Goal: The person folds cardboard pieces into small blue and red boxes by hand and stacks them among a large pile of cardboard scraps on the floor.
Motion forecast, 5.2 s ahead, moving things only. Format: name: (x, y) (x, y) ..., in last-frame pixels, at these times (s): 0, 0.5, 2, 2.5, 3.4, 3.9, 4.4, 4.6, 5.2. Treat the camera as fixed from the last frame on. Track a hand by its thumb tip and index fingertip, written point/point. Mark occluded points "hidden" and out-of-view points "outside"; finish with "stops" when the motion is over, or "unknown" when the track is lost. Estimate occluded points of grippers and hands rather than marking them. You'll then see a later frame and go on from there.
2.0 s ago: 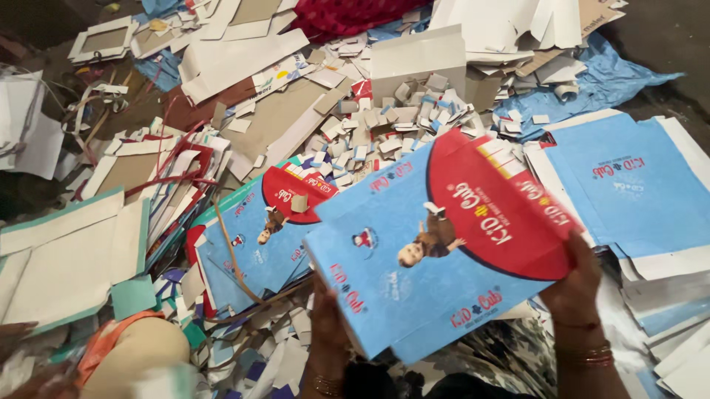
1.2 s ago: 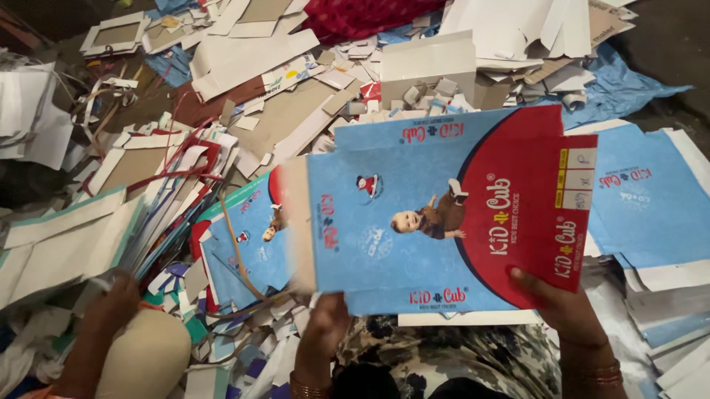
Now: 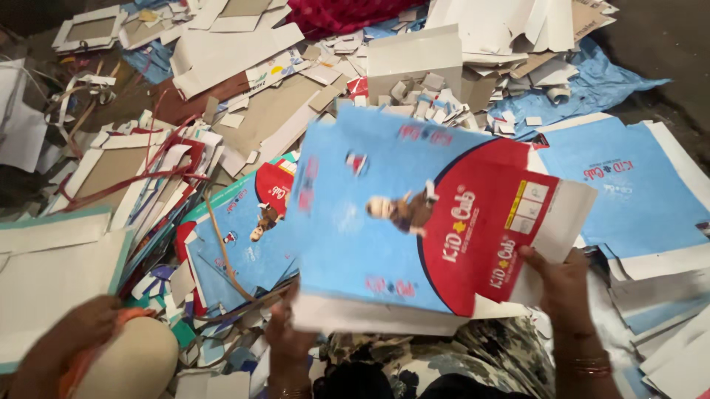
blue and red Kid Cub box lid: (427, 222) (408, 212) (416, 228) (403, 215) (406, 240) (420, 260) (433, 235) (433, 212) (407, 219)
left hand: (313, 303)/(303, 273) (410, 309)/(412, 296) (380, 292)/(399, 278) (359, 301)/(359, 278) (312, 282)/(308, 269) (320, 295)/(317, 275) (318, 295)/(305, 260) (325, 302)/(340, 266) (316, 281)/(300, 264)
right hand: (521, 254)/(524, 232) (479, 258)/(477, 244) (443, 306)/(440, 293) (540, 266)/(480, 256) (496, 289)/(492, 265) (542, 254)/(549, 222) (544, 245)/(569, 219) (527, 250)/(554, 225) (574, 243)/(546, 233)

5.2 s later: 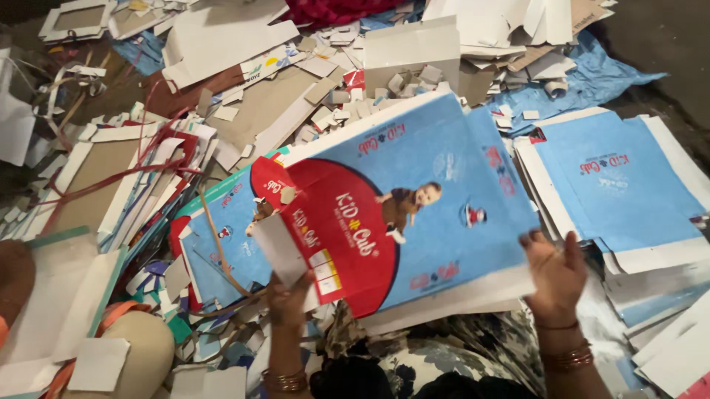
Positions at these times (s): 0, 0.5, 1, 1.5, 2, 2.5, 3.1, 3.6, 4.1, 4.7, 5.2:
blue and red Kid Cub box lid: (405, 211) (391, 202) (359, 197) (486, 119) (650, 148) (622, 164) (607, 165) stops
plain blue Kid Cub box base: (493, 179) (493, 179) (493, 179) (493, 179) (493, 179) (493, 179) (493, 179) (493, 179) (428, 179) (473, 165) (420, 165)
left hand: (312, 273)/(296, 256) (304, 281)/(320, 269) (294, 277)/(289, 267) (272, 291)/(264, 250) (348, 263)/(353, 250) (354, 273)/(349, 257) (387, 255)/(367, 231) (411, 263)/(392, 236) (409, 263)/(390, 236) (391, 256)/(374, 229) (358, 255)/(349, 242)
right hand: (571, 235)/(543, 225) (515, 245)/(518, 238) (490, 256)/(526, 214) (564, 240)/(567, 228) (659, 233)/(674, 228) (648, 243)/(688, 236) (551, 186)/(563, 176) (476, 198)/(505, 170) (486, 201)/(517, 170) (616, 210)/(639, 202) (548, 213)/(560, 187)

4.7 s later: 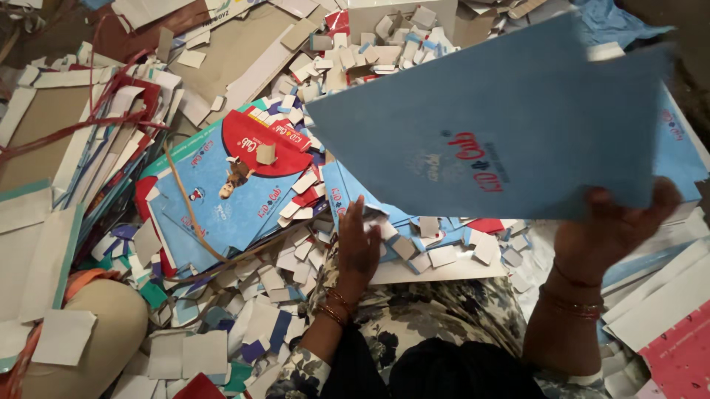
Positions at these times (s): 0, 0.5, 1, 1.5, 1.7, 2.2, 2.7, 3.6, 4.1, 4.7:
plain blue Kid Cub box base: (488, 139) (423, 145) (394, 176) (391, 193) (410, 193) (407, 198) (365, 179) (368, 182) (367, 214) (405, 190)
left hand: (377, 225)/(359, 196) (342, 225)/(332, 211) (345, 249)/(345, 232) (329, 271)/(333, 266) (324, 266)/(330, 262) (323, 256)/(329, 246) (315, 249)/(299, 230) (356, 262)/(378, 257) (410, 290)/(401, 252) (376, 273)/(409, 254)
right hand: (622, 184)/(647, 176) (544, 183)/(559, 155) (478, 207)/(476, 193) (519, 211)/(492, 193) (537, 242)/(499, 215) (571, 217)/(512, 184) (479, 237)/(474, 226) (466, 232)/(488, 178) (427, 283)/(412, 243) (432, 258)/(441, 233)

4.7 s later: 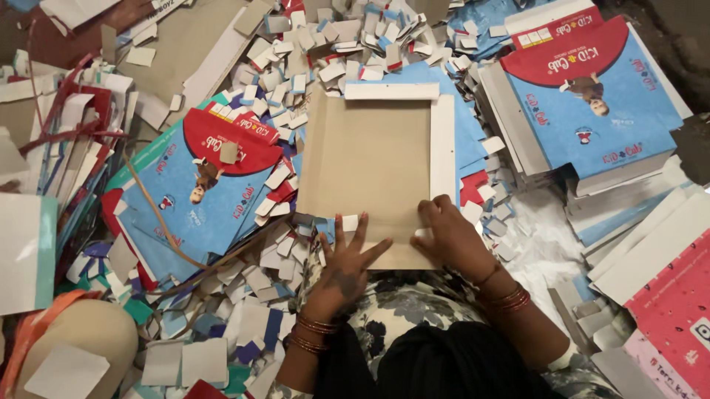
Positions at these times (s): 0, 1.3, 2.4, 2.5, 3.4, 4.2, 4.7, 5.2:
plain blue Kid Cub box base: (377, 172) (375, 173) (356, 170) (351, 168) (377, 164) (379, 154) (388, 138) (392, 154)
left hand: (358, 260)/(390, 236) (384, 259)/(412, 237) (277, 240)/(288, 223) (278, 231)/(287, 211) (359, 260)/(368, 223) (305, 176)/(282, 155) (320, 174)/(304, 155) (316, 236)/(320, 185)
right hand: (412, 240)/(419, 212) (425, 239)/(420, 231) (415, 231)/(400, 202) (405, 224)/(389, 189) (422, 186)/(445, 153) (464, 189)/(451, 136) (441, 166)/(452, 122) (480, 197)/(431, 179)

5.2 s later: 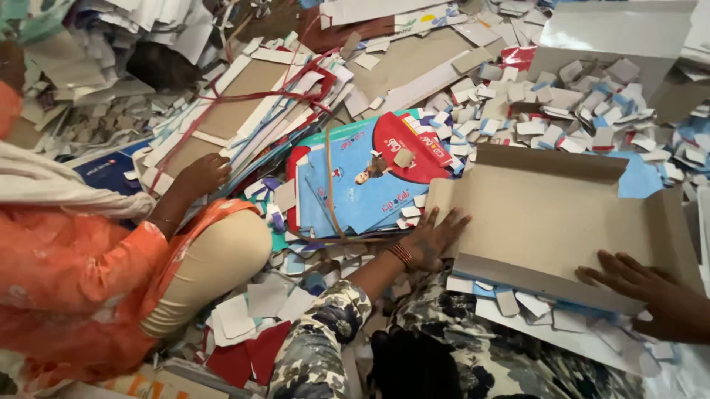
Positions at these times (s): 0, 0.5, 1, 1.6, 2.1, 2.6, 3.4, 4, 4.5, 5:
plain blue Kid Cub box base: (555, 227) (639, 147) (557, 227) (542, 229) (556, 203) (545, 187) outside outside stops
blue and red Kid Cub box lid: (368, 174) (368, 174) (368, 174) (368, 174) (368, 174) (368, 174) (368, 174) (369, 175) (389, 86) (519, 182)
left hand: (436, 262)/(468, 220) (479, 206)/(519, 168) (512, 281)/(502, 263) (484, 242)/(490, 217) (459, 242)/(465, 219) (440, 224)/(439, 226) (397, 209)/(389, 185) (383, 218)/(383, 199) (357, 146)/(349, 137) (488, 255)/(478, 236)
right hand: (637, 320)/(583, 271) (619, 271)/(608, 224) (557, 233)/(567, 188) (549, 244)/(552, 218) (626, 260)/(648, 243) outside/(697, 282) outside outside (497, 266)/(499, 241) (502, 283)/(528, 251)

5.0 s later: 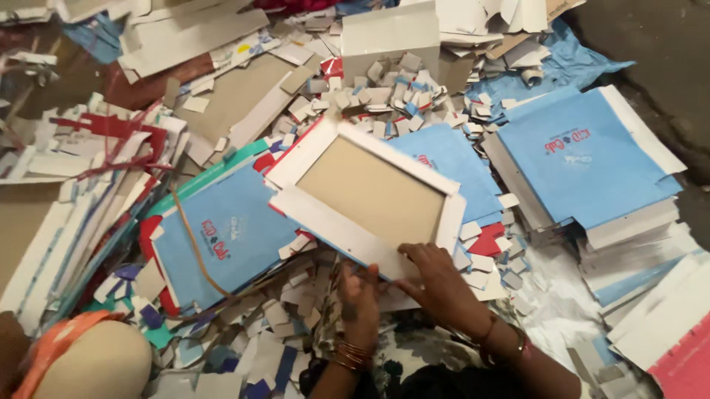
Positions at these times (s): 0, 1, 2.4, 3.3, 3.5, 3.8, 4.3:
blue and red Kid Cub box lid: (368, 197) (324, 182) (323, 197) (317, 241) (338, 245) (376, 260) (376, 257)
left hand: (376, 267)/(363, 251) (362, 287)/(355, 273) (322, 294)/(316, 264) (254, 310)/(243, 285) (282, 309)/(281, 289) (324, 330)/(327, 320) (294, 314)/(288, 303)
right hand: (396, 286)/(404, 248) (406, 274)/(412, 236) (427, 243)/(428, 220) (446, 231)/(447, 206) (413, 251)/(427, 204) (410, 264)/(432, 202) (449, 253)/(437, 231)

